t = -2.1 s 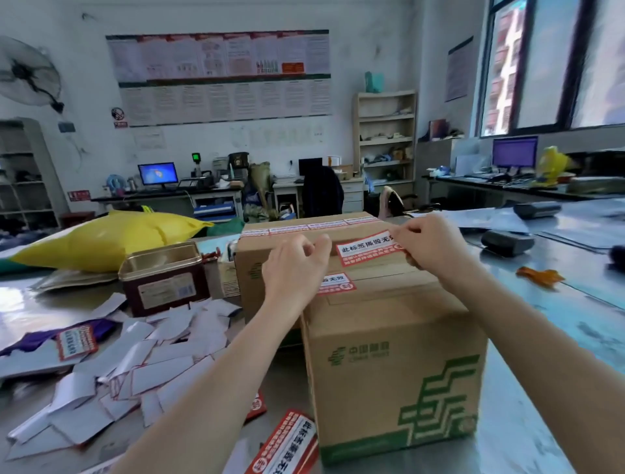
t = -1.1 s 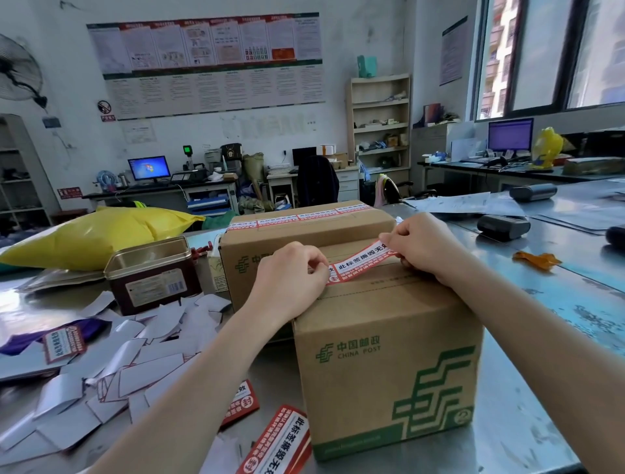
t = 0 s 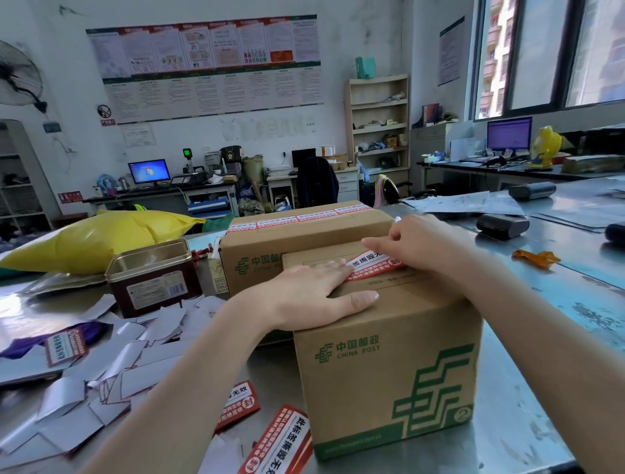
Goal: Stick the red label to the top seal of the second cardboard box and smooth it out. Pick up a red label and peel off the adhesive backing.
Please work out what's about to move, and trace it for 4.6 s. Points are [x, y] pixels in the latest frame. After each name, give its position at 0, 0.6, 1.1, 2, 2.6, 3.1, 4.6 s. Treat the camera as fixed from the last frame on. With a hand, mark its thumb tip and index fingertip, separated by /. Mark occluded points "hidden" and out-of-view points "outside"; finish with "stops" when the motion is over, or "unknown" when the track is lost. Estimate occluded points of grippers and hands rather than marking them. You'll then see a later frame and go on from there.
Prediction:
red and white seal label: [238, 403] [238, 403] [238, 403] [238, 403] [220, 407] [236, 396] [223, 373]
left hand: [374, 296]/[358, 262] [407, 295]/[383, 260] [396, 299]/[395, 265] [186, 352]/[196, 335] [203, 431]/[206, 387] [214, 397]/[214, 372] [182, 377]/[192, 360]
right hand: [361, 238]/[399, 260] [407, 220]/[413, 240] [404, 222]/[407, 244] [222, 319]/[219, 329] [207, 394]/[217, 375] [223, 368]/[226, 360] [183, 393]/[209, 345]

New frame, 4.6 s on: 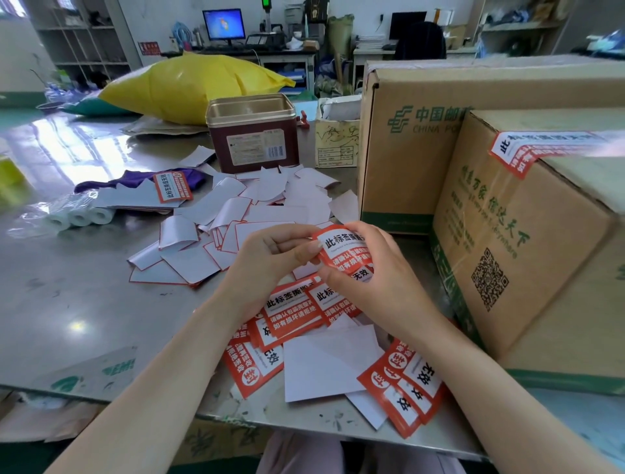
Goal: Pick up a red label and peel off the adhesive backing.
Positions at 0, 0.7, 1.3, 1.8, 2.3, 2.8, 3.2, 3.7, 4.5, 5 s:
red and white seal label: [345, 251] [347, 248] [354, 251] [350, 258] [347, 259] [345, 260] [344, 260] [339, 245] [330, 244] [334, 247]
white label backing paper: hidden hidden hidden hidden hidden hidden hidden [324, 238] [313, 240] [308, 239]
left hand: [320, 243]/[327, 228] [317, 241]/[326, 227] [323, 239]/[332, 239] [326, 247]/[336, 249] [323, 245]/[332, 246] [327, 247]/[337, 248] [330, 253]/[339, 250] [317, 236]/[324, 244] [309, 241]/[313, 243] [285, 236]/[306, 234]
right hand: [318, 262]/[342, 216] [320, 256]/[347, 210] [326, 265]/[354, 209] [324, 275]/[346, 216] [325, 259]/[328, 237] [333, 256]/[331, 246] [329, 255]/[329, 251] [357, 231]/[351, 235] [345, 234]/[338, 238] [364, 223]/[346, 241]

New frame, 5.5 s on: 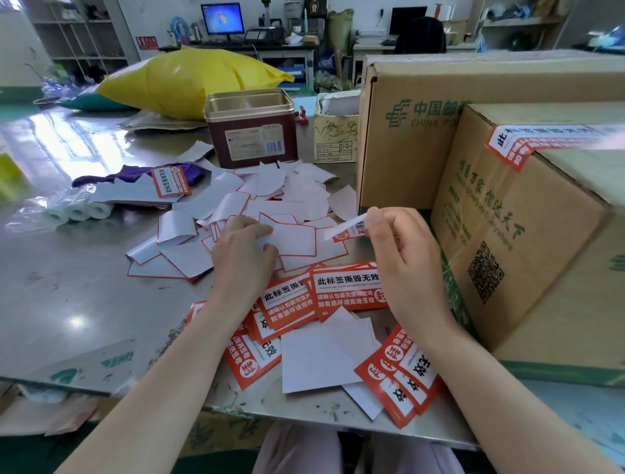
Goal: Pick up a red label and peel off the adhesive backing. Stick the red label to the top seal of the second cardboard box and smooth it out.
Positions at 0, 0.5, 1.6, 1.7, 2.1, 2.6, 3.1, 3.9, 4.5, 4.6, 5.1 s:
red and white seal label: [349, 230] [351, 229] [331, 222] [331, 222] [331, 197] outside outside outside outside outside outside
white label backing paper: [288, 237] [298, 248] [298, 248] [298, 248] [298, 248] hidden hidden hidden hidden hidden hidden
left hand: [266, 239]/[267, 218] [331, 244]/[326, 232] [284, 205]/[299, 224] [290, 207]/[301, 220] [290, 181]/[294, 188] outside outside outside outside outside outside
right hand: [375, 212]/[363, 230] [345, 225]/[355, 237] [365, 219]/[373, 212] [364, 218]/[372, 213] [368, 200]/[374, 186] unknown

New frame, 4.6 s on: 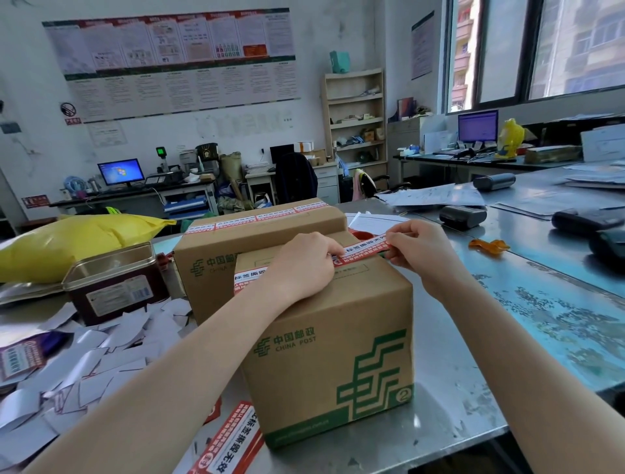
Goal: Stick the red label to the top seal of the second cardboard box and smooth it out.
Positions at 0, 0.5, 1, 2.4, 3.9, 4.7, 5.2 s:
left hand: [326, 250]/[348, 248] [367, 260]/[364, 251] [366, 264]/[368, 249] [366, 266]/[367, 250] [365, 266]/[369, 250] [279, 270]/[266, 259] [263, 278]/[253, 249]
right hand: [392, 234]/[386, 234] [402, 245]/[395, 253] [373, 240]/[389, 274] [372, 255]/[374, 272] [368, 248]/[364, 273] [364, 252]/[358, 262] [376, 255]/[364, 264]

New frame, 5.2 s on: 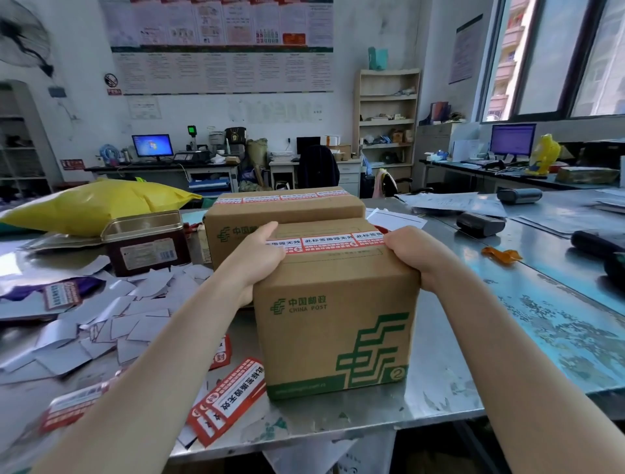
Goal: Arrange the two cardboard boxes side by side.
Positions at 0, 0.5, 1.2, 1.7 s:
small China Post cardboard box: [336, 308] [441, 301] [432, 269] [428, 251]
left hand: [283, 245]/[277, 220] [388, 246]/[385, 218] [380, 198]/[384, 183] [322, 231]/[328, 191]
right hand: [388, 240]/[376, 247] [494, 237]/[487, 249] [451, 202]/[452, 217] [354, 231]/[363, 209]

